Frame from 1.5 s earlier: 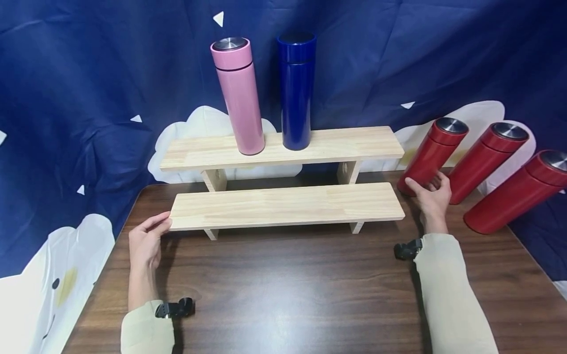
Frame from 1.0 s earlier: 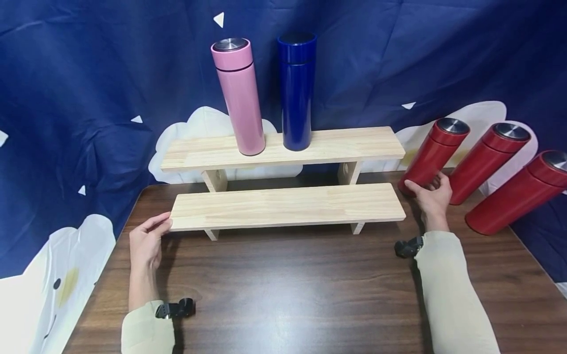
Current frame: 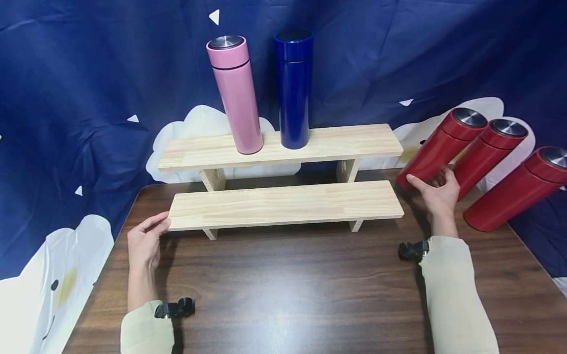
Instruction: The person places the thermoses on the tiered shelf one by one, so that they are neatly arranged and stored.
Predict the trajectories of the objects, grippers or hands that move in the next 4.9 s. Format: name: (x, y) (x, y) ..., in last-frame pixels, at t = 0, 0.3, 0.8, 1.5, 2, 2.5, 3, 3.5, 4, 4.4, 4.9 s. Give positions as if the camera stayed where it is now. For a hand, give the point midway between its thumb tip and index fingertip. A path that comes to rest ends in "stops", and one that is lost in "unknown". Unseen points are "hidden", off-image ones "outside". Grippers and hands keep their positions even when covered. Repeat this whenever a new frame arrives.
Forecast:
red thermos: (440, 148) (442, 148) (452, 144) (458, 139) (464, 136) (459, 131) (449, 120) (439, 106) (420, 97) (406, 95) (384, 89)
right hand: (430, 168) (430, 166) (432, 164) (434, 163) (436, 162) (431, 160) (421, 152) (413, 143) (398, 135) (387, 131) (370, 122)

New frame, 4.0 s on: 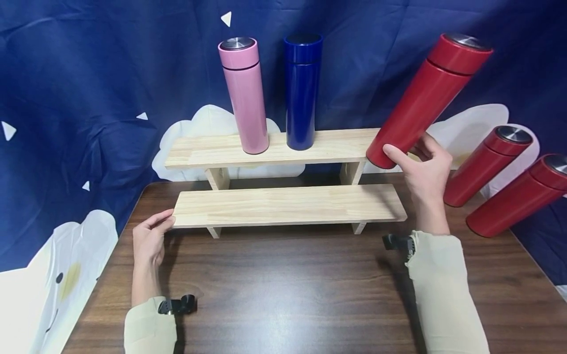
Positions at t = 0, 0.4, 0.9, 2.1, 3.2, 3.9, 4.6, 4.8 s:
red thermos: (426, 101) (413, 99) (391, 93) (361, 90) stops
right hand: (403, 138) (393, 134) (377, 125) (355, 118) (356, 118) (375, 123) (402, 127) (415, 127)

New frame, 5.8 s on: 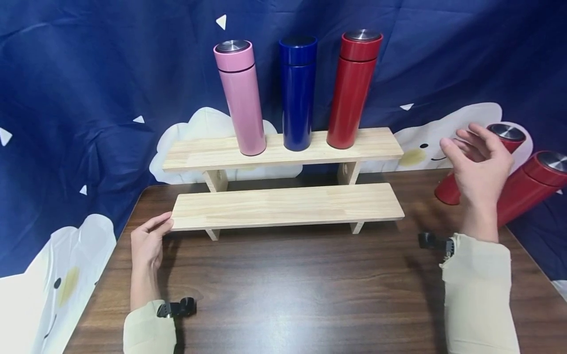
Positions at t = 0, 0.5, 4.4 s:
right hand: (459, 134) (492, 131) (502, 211)

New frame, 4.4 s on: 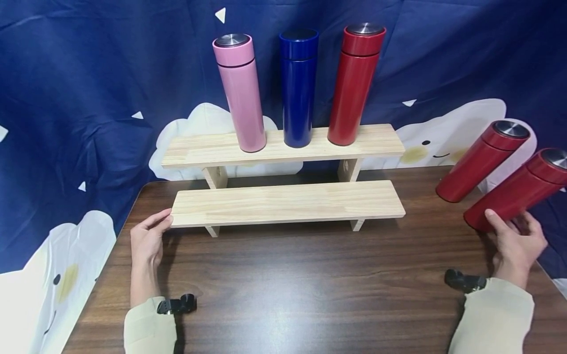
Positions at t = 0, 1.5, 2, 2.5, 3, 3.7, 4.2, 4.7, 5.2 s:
red thermos: (519, 191) (517, 184) (521, 172) (506, 153) (464, 138) (389, 138) (359, 142) (326, 148) (306, 152)
right hand: (504, 210) (498, 203) (500, 191) (477, 177) (433, 170) (375, 165) (352, 168) (326, 172) (310, 174)

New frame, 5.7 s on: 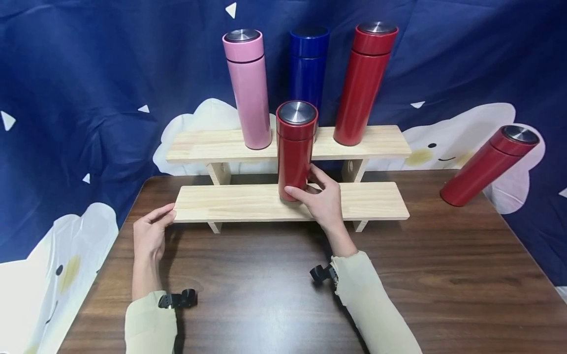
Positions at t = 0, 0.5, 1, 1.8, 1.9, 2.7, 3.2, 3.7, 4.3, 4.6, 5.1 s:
red thermos: (296, 151) (285, 155) (274, 158) stops
right hand: (303, 174) (294, 176) (285, 179) (286, 179) (287, 180) (315, 176) (350, 174) (365, 174) (393, 170) (410, 171) (436, 174)

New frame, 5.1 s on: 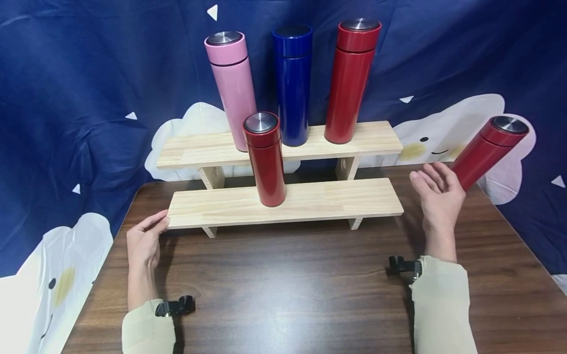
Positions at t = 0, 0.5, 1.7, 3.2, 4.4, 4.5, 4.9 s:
red thermos: (481, 156) (481, 156) (481, 156) (479, 157) (481, 148) (478, 148) (467, 148)
right hand: (428, 168) (452, 177) (470, 184) (463, 178) (447, 171) unknown

